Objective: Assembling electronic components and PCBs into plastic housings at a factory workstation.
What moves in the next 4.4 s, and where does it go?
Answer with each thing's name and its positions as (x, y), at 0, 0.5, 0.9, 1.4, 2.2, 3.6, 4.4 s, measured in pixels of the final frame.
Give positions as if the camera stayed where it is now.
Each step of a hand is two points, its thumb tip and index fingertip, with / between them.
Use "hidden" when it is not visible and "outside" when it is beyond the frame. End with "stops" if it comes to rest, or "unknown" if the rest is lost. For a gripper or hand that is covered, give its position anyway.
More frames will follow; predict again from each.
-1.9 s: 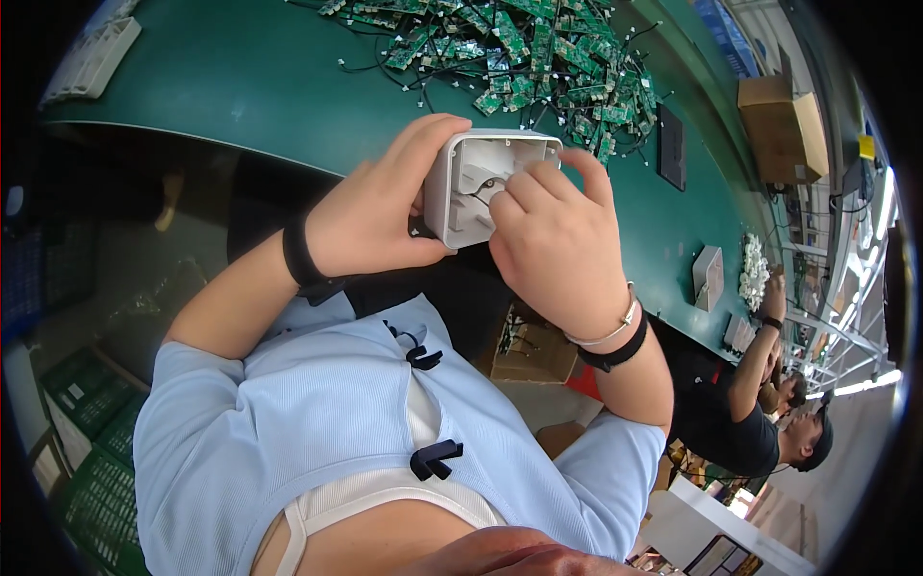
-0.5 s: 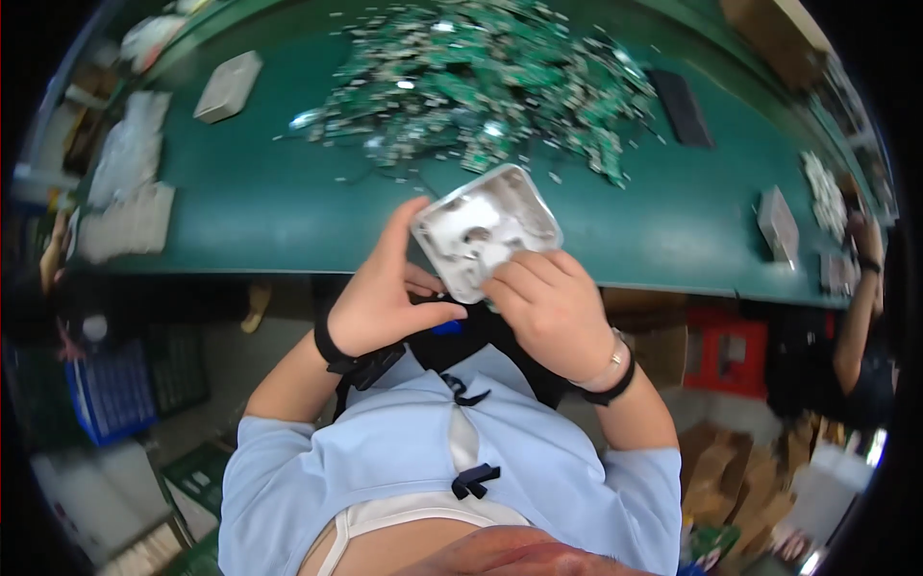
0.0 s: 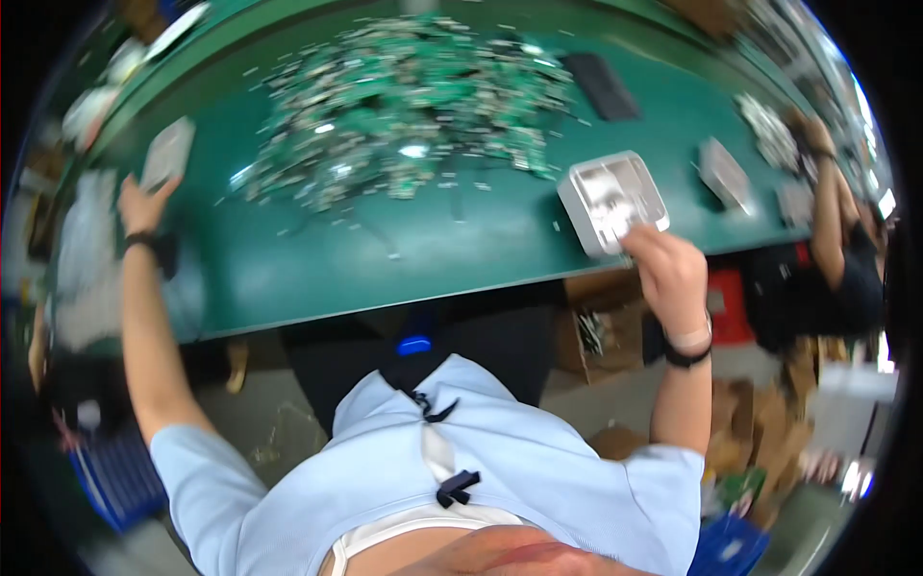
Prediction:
white plastic housing: (613, 202) (691, 178) (725, 187) (734, 190) stops
white plastic housing: (167, 154) (171, 150) (209, 198) (386, 274) (400, 275) (404, 260) (404, 271)
small circuit board with black cable: hidden hidden hidden hidden (562, 68) (558, 177) (501, 228)
left hand: (176, 178)/(132, 170) (169, 171)/(142, 176) (196, 254)/(171, 205) (366, 348)/(325, 251) (379, 349)/(334, 251) (398, 320)/(346, 229) (419, 330)/(361, 232)
right hand: (644, 256)/(631, 245) (700, 208)/(694, 200) (731, 210)/(727, 204) (608, 91)/(609, 81) (561, 57)/(559, 45) (589, 193)/(584, 189) (426, 280)/(423, 270)

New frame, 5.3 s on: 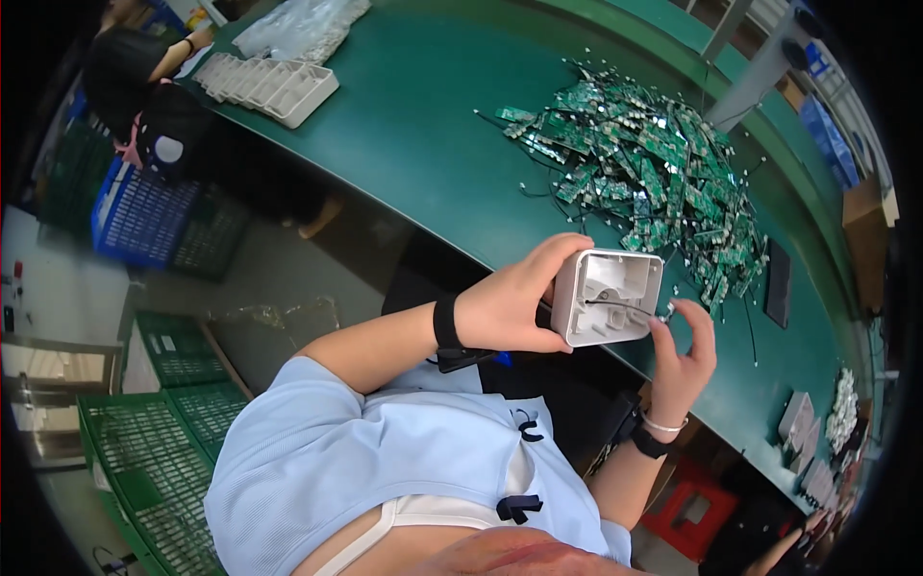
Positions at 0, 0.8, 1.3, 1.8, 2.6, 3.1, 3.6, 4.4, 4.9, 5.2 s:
white plastic housing: (609, 297) (599, 295) (609, 303) (613, 299) (702, 383) (768, 406) hidden hidden hidden hidden
small circuit board with black cable: (668, 311) (628, 333) (593, 341) (583, 354) (656, 429) (762, 426) hidden hidden hidden hidden
left hand: (562, 348)/(587, 238) (553, 342)/(585, 241) (563, 353)/(601, 248) (571, 351)/(591, 239) (641, 408)/(693, 307) (614, 381)/(666, 340) (593, 343)/(639, 336) (587, 316)/(633, 326) (595, 322)/(640, 326) (595, 322)/(644, 327)
right hand: (652, 322)/(672, 301) (610, 341)/(636, 325) (593, 356)/(613, 343) (591, 369)/(603, 367) (679, 431)/(685, 423) (768, 430)/(769, 424) (784, 457)/(788, 451) (583, 453)/(612, 450) (579, 449)/(597, 444) (576, 443)/(590, 436)

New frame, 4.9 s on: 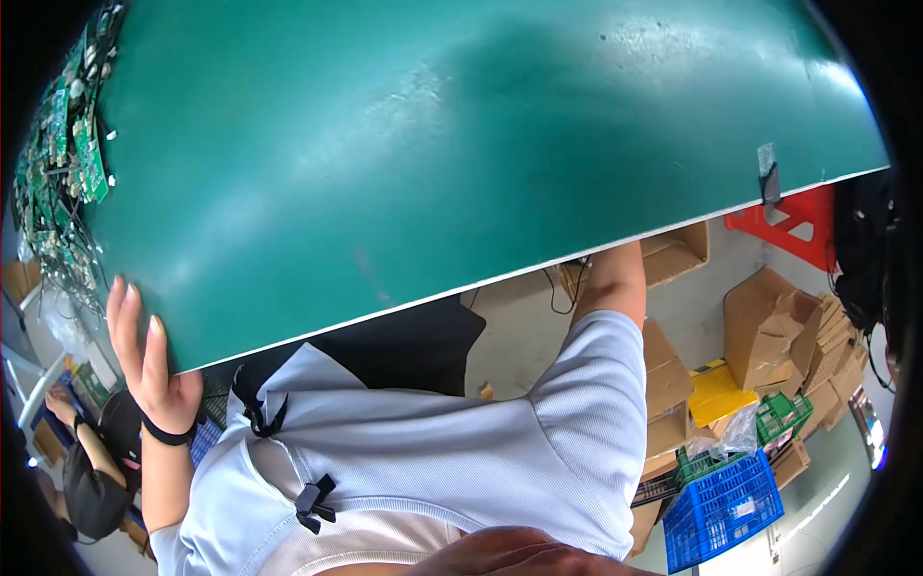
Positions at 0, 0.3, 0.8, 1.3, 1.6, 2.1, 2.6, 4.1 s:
stack of green circuit board panels: (579, 243) (584, 236) (590, 225) (645, 423) (646, 519) hidden hidden hidden
left hand: (174, 335)/(158, 308) (172, 339)/(153, 311) (167, 330)/(161, 295) (180, 322)/(176, 274) (205, 362)/(152, 343) (222, 429)/(161, 423) (196, 417)/(141, 401) unknown
right hand: (581, 210)/(599, 183) (575, 203)/(586, 179) (614, 225)/(623, 202) (666, 360)/(692, 330) (666, 458)/(705, 428) unknown

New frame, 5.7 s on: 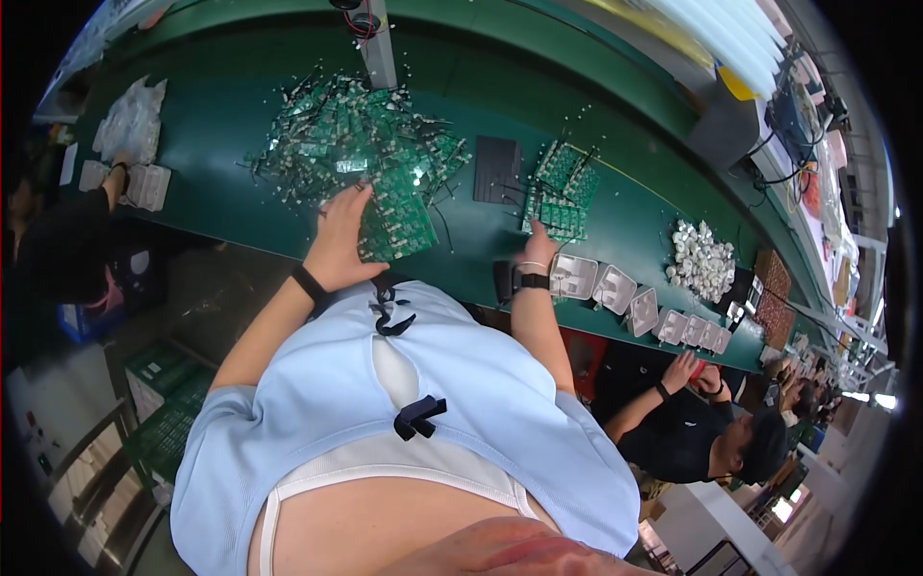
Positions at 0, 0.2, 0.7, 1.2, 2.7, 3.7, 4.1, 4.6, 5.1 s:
green circuit board panel: (394, 223) (401, 218) (377, 228) (416, 225) (481, 261) (504, 230) (514, 218) (475, 247) (462, 271)
flat black rectangular pad: (496, 170) (496, 170) (513, 158) (460, 266) (472, 265) (474, 262) (463, 264) (452, 263) (433, 261)
left hand: (385, 263)/(377, 184) (384, 262)/(372, 183) (363, 276)/(345, 202) (404, 271)/(389, 194) (425, 286)/(443, 268) (424, 280)/(444, 265) (429, 266)/(448, 238) (447, 254)/(461, 242) (439, 277)/(451, 267)
right hand: (541, 216)/(544, 217) (488, 204)/(523, 194) (491, 179)/(540, 164) (469, 292)/(476, 245) (503, 276)/(494, 263) (505, 206)/(507, 191) (541, 243)/(543, 229) (519, 270)/(502, 254) (476, 271)/(481, 248)

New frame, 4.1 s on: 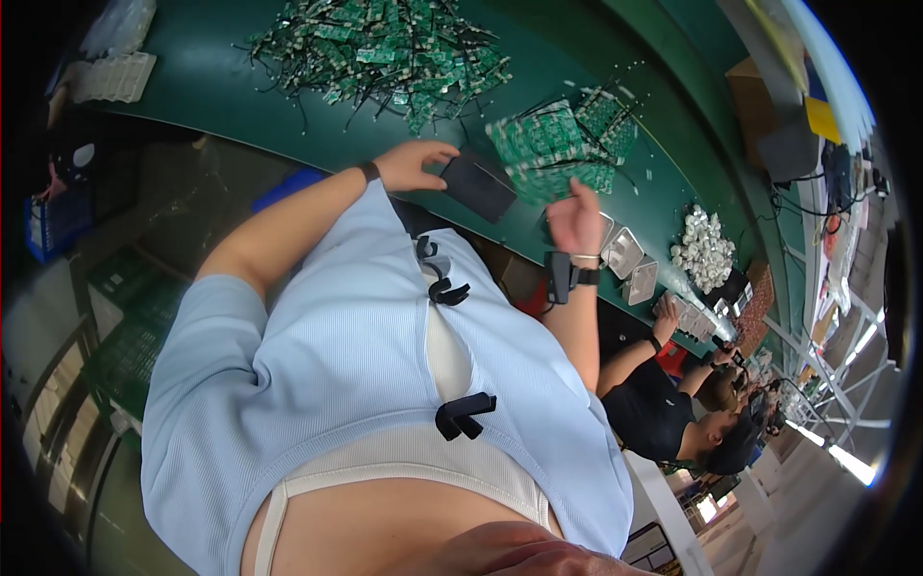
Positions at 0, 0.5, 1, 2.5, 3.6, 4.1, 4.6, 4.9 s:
green circuit board panel: (541, 148) (495, 170) (475, 193) (504, 173) (526, 142) (512, 162) (495, 148) (498, 112)
left hand: (434, 182)/(460, 155) (463, 172)/(480, 162) (446, 196)/(459, 187) (428, 200)/(454, 190) (419, 203)/(453, 188) (490, 165)/(503, 152) (477, 158)/(486, 145) (492, 119)/(495, 113)
right hand: (567, 181)/(569, 167) (538, 204)/(522, 183) (494, 195)/(500, 172) (508, 182)/(514, 169) (534, 111)/(544, 101) (542, 129)/(550, 121) (531, 117)/(541, 116) (558, 86)/(566, 93)

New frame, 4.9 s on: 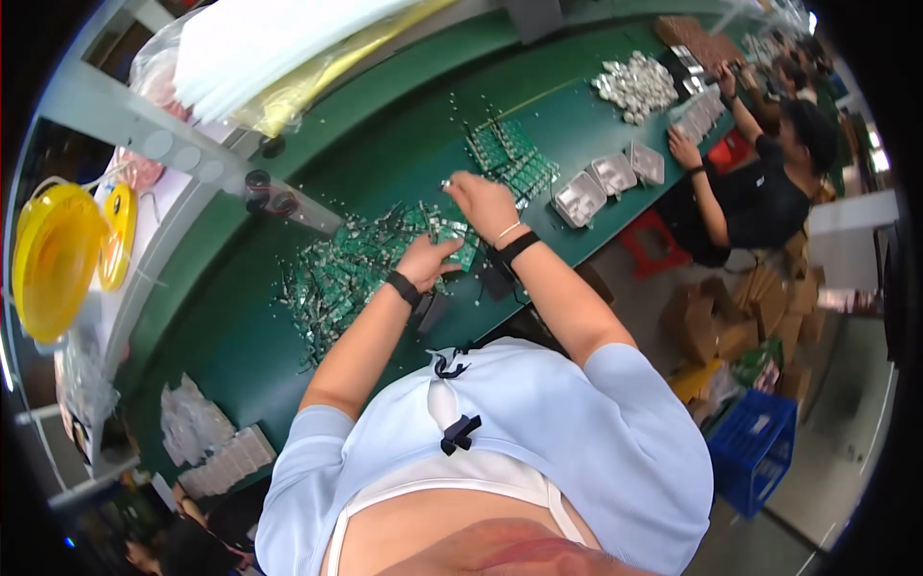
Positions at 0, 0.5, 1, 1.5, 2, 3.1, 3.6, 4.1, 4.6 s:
green circuit board panel: (456, 240) (501, 220) (541, 268) (574, 312) (594, 340) (619, 395) (619, 384) (571, 374) (565, 311)
bunch of green circuit board strips: hidden (440, 234) (505, 301) (565, 349) (588, 370) (589, 411) (587, 401) (535, 335) hidden
left hand: (459, 246)/(456, 239) (447, 244)/(452, 233) (506, 302)/(510, 296) (570, 350)/(569, 347) (586, 382)/(587, 378) (581, 420)/(588, 411) (582, 409)/(589, 398) (540, 342)/(541, 339) (558, 292)/(552, 287)
right hand: (450, 191)/(458, 186) (511, 199)/(516, 203) (552, 253)/(554, 259) (615, 324)/(610, 329) (632, 360)/(624, 353) (641, 399)/(632, 396) (661, 391)/(650, 388) (588, 371)/(580, 370) (576, 311)/(571, 307)

